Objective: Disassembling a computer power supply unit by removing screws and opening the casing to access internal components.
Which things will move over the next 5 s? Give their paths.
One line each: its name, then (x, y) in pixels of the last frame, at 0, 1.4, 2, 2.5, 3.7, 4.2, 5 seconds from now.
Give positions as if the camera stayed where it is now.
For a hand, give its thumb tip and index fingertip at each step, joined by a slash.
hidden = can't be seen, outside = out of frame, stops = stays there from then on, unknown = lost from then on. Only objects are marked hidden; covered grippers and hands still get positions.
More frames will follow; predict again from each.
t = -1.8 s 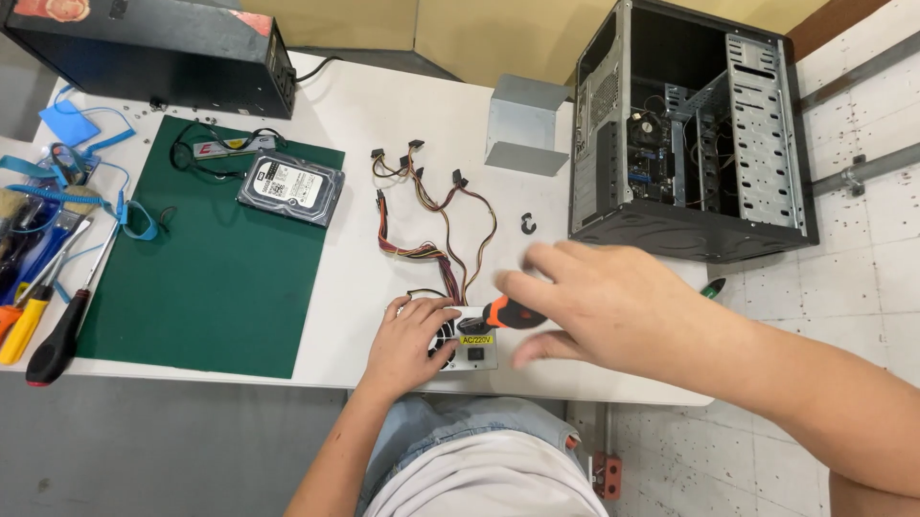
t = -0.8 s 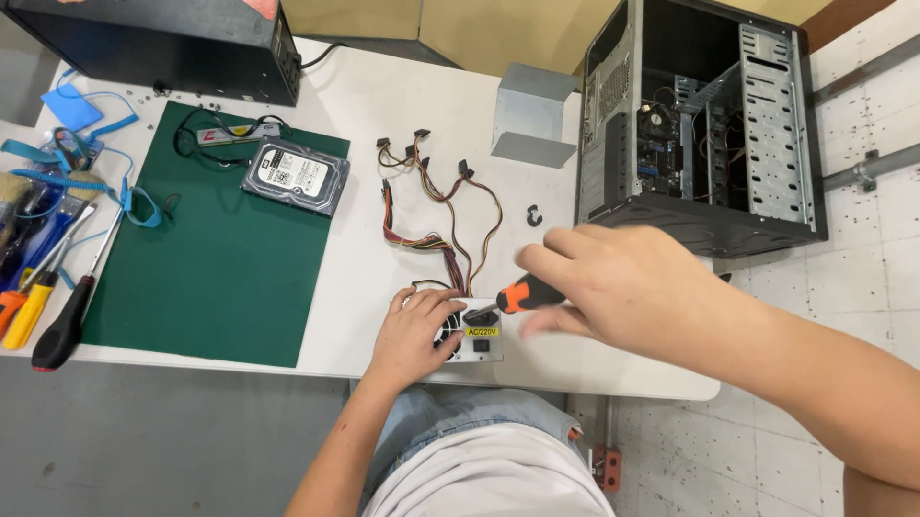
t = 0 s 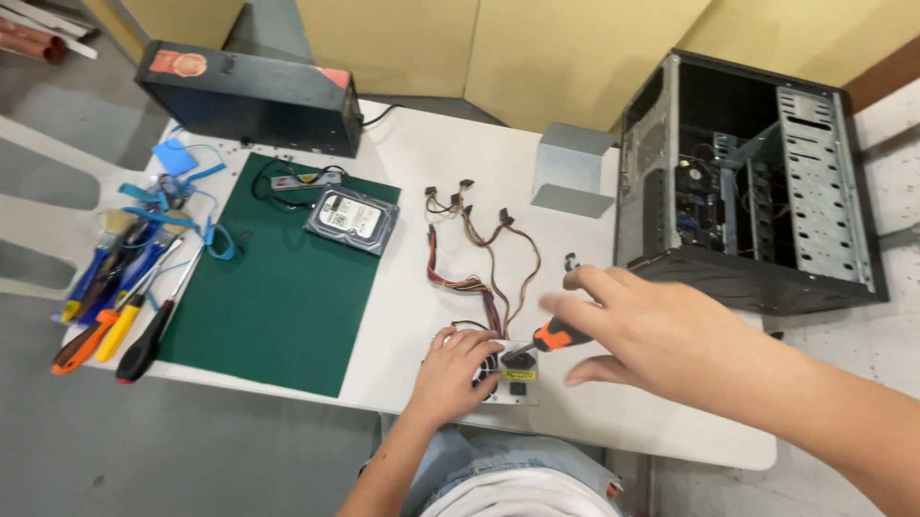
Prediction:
orange and black Phillips screwdriver: (540, 340) (539, 360) (547, 343) (567, 344) (597, 369) stops
power supply unit with cables: (496, 373) (489, 376) (488, 373) (487, 371) (476, 368) (476, 370) (469, 375)
left hand: (497, 374)/(499, 350) (508, 421)/(509, 346) (509, 412)/(509, 348) (509, 413)/(507, 347) (495, 412)/(508, 365) (502, 390)/(502, 350) (494, 427)/(499, 403)
right hand: (569, 382)/(556, 306) (608, 359)/(570, 356) (580, 359)/(583, 331) (591, 354)/(606, 335) (599, 402)/(611, 393) (547, 389)/(553, 361) (527, 418)/(523, 416)

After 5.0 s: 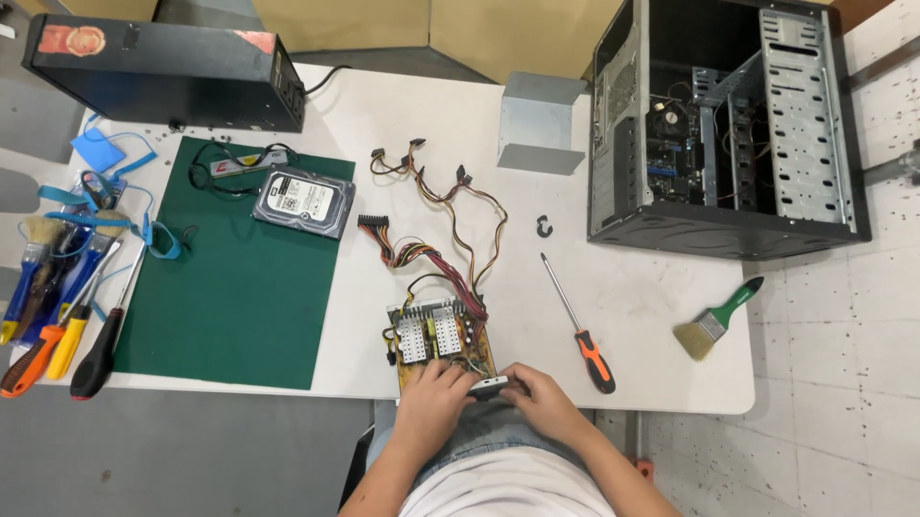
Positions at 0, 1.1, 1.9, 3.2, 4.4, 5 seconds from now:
left hand: (471, 402)/(474, 379) (381, 346)/(361, 316) (392, 260)/(378, 236) (418, 356)/(393, 339) (420, 356)/(414, 360) (420, 350)/(413, 358)
right hand: (503, 391)/(499, 390) (504, 366)/(493, 369) (450, 306)/(461, 286) (488, 288)/(501, 274) (461, 352)/(461, 354) (522, 351)/(513, 343)

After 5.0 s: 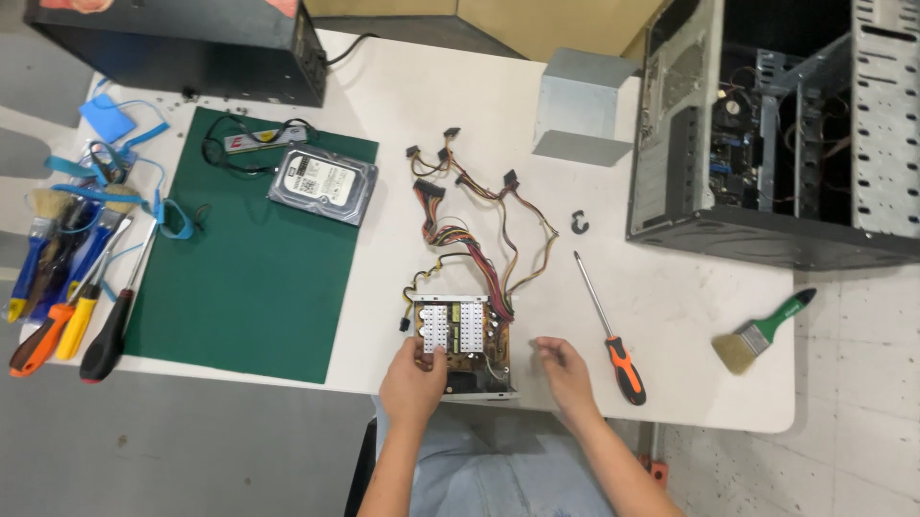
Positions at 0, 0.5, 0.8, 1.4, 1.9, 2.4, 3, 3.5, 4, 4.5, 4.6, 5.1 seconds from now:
left hand: (439, 348)/(431, 354) (489, 334)/(446, 284) (483, 340)/(423, 299) (481, 343)/(420, 302) (481, 343)/(420, 304) (479, 342)/(419, 305) (479, 340)/(418, 304) (478, 343)/(417, 307) (417, 336)/(384, 320) (382, 386)/(389, 371) (387, 381)/(393, 367) (409, 379)/(408, 348)
right hand: (545, 352)/(536, 343) (554, 382)/(567, 341) (537, 367)/(540, 328) (537, 366)/(539, 328) (541, 366)/(542, 330) (543, 366)/(543, 331) (540, 366)/(542, 333) (540, 366)/(542, 337) stops

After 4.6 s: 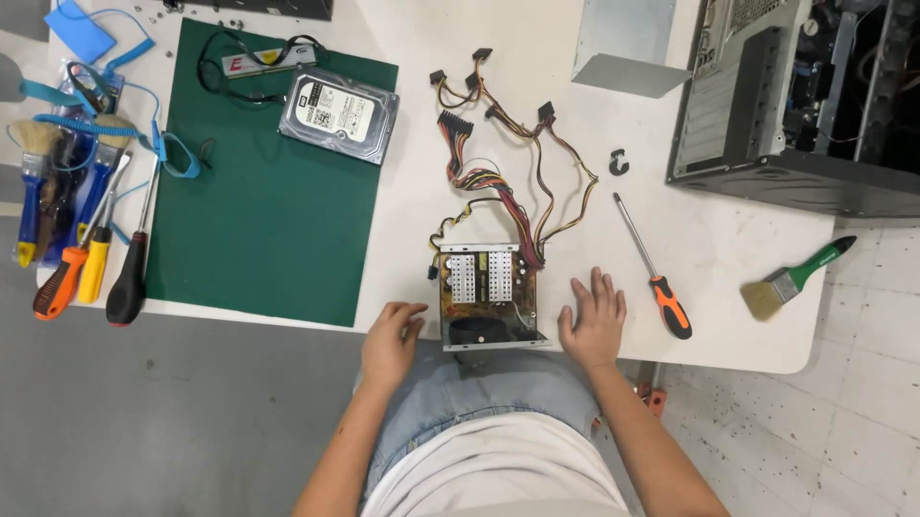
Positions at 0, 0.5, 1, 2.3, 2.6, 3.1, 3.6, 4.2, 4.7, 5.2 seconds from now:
left hand: (420, 321)/(425, 307) (441, 319)/(440, 288) (444, 318)/(442, 284) (446, 319)/(441, 280) (447, 319)/(442, 280) (445, 313)/(442, 273) (433, 312)/(436, 282) (141, 83)/(129, 57) (174, 62)/(171, 52) (191, 29)/(189, 17)
right hand: (563, 307)/(572, 279) (565, 306)/(574, 281) (566, 305)/(574, 279) (510, 286)/(515, 286) (513, 284)/(515, 285) (511, 280)/(516, 280) (514, 274)/(516, 272) (483, 313)/(509, 293) unknown

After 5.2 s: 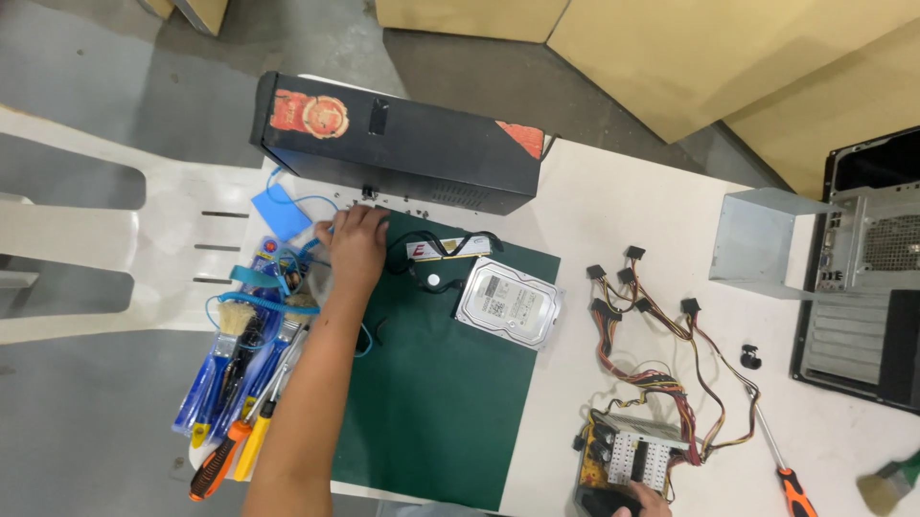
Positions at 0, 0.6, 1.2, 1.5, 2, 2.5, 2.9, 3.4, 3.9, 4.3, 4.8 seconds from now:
orange and black Phillips screwdriver: (782, 461) (782, 461) (782, 461) (782, 461) (768, 456) outside outside outside outside outside outside
small screw: hidden hidden hidden hidden (599, 472) (645, 516) outside outside outside hidden hidden
left hand: (382, 223)/(384, 214) (425, 224)/(426, 204) (422, 229)/(423, 226) (485, 368)/(483, 362) (598, 480)/(596, 471) outside/(635, 514) outside outside (584, 494)/(578, 473) (579, 509)/(564, 476) (577, 499)/(564, 471)
right hand: (623, 497)/(634, 474) (627, 495)/(632, 478) (632, 503)/(634, 478) (640, 505)/(648, 481) (775, 507)/(792, 485) outside outside outside outside outside outside

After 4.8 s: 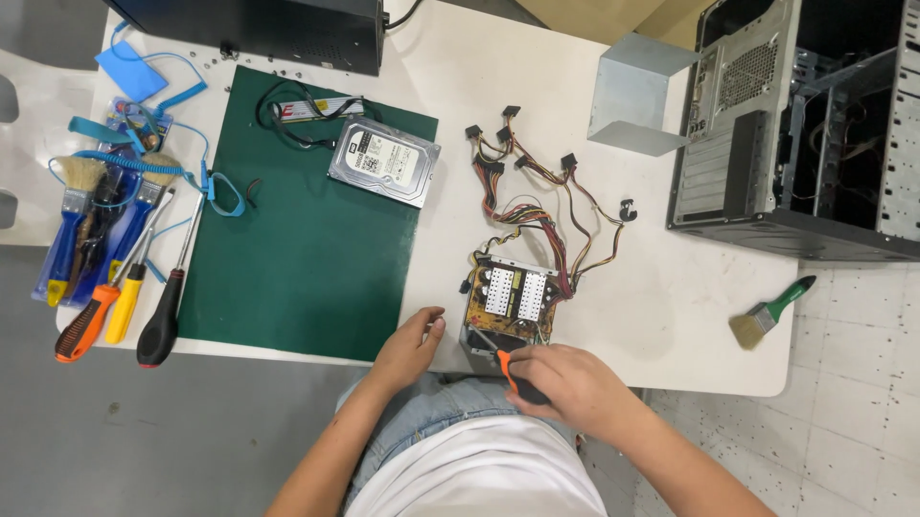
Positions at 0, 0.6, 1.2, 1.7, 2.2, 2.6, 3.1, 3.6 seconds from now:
orange and black Phillips screwdriver: (502, 356) (500, 336) (503, 345) (502, 340) (510, 342) stops
left hand: (442, 320)/(442, 312) (497, 346)/(512, 323) (511, 361)/(538, 300) (505, 351)/(530, 287) (508, 362)/(542, 286) (508, 351)/(537, 294) (491, 332)/(528, 309) (516, 369)/(537, 328)
right hand: (507, 395)/(517, 371) (503, 358)/(547, 345) (527, 390)/(524, 368) (532, 374)/(516, 343) (536, 367)/(536, 343) (524, 367)/(529, 336) (521, 361)/(543, 342) (522, 352)/(557, 336)

